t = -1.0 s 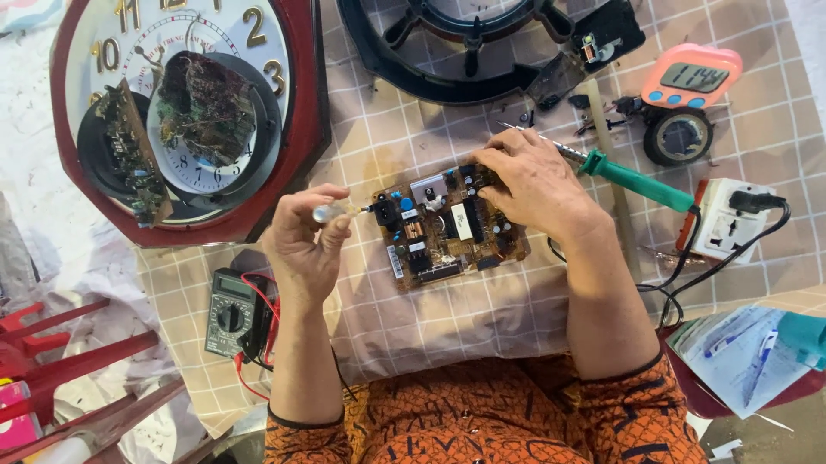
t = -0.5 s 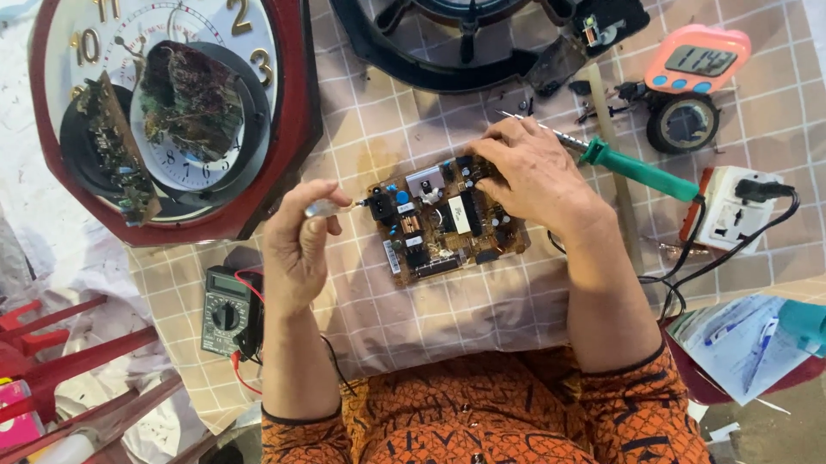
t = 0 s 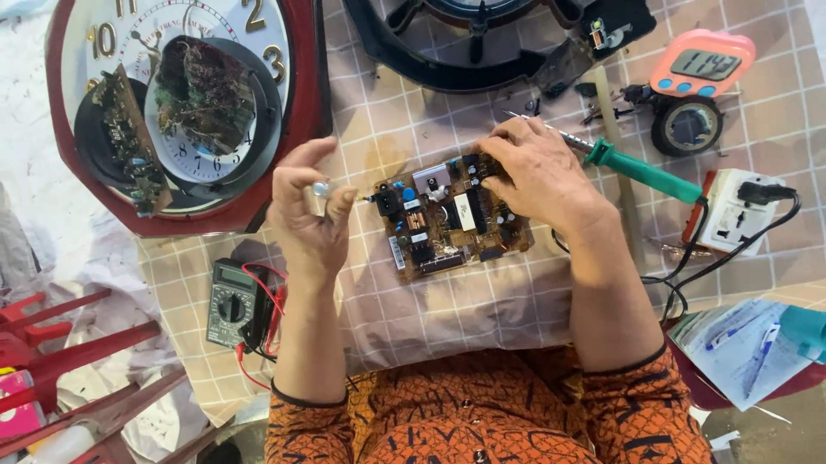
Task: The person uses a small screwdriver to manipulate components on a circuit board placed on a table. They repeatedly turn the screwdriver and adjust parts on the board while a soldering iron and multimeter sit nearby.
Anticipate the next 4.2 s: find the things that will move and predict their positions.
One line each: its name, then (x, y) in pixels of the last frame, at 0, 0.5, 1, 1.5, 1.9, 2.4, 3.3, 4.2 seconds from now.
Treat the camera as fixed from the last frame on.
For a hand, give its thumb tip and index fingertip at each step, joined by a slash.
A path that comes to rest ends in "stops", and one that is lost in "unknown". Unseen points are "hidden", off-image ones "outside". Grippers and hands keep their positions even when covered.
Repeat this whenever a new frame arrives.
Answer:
small screwdriver with silver cap: (334, 193) (340, 202) (325, 203) (312, 210) (326, 192) (338, 200) (295, 200) (307, 196)
left hand: (357, 187)/(327, 182) (341, 208)/(350, 183) (294, 214)/(329, 158) (324, 209)/(317, 194) (317, 197)/(351, 177) (350, 198)/(339, 185) (306, 197)/(304, 192) (295, 199)/(327, 161)
right hand: (486, 182)/(485, 154) (484, 183)/(485, 155) (533, 205)/(519, 143) (490, 265)/(485, 228) (491, 267)/(489, 236) (486, 271)/(488, 241) (492, 266)/(493, 239) (492, 268)/(495, 241)

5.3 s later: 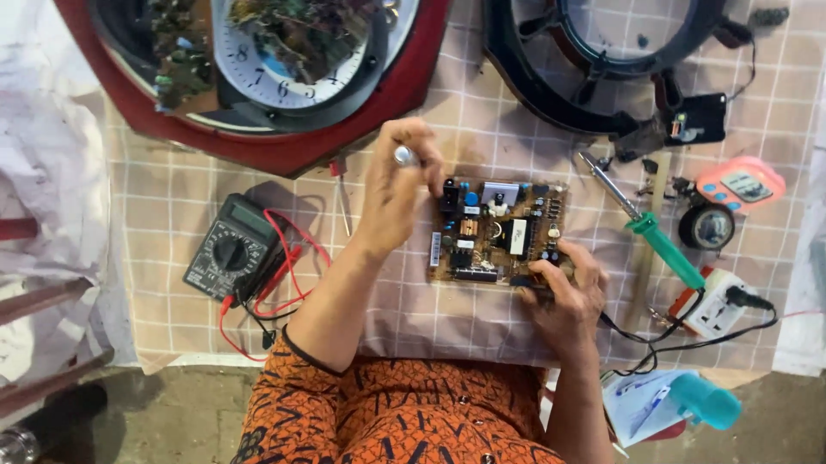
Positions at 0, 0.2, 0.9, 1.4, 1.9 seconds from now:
small screwdriver with silver cap: (412, 161) (435, 158) (437, 175) (428, 168) (437, 189)
left hand: (422, 160)/(429, 136) (443, 169)/(458, 140) (472, 195)/(446, 167) (439, 178)/(446, 152) (437, 199)/(444, 182)

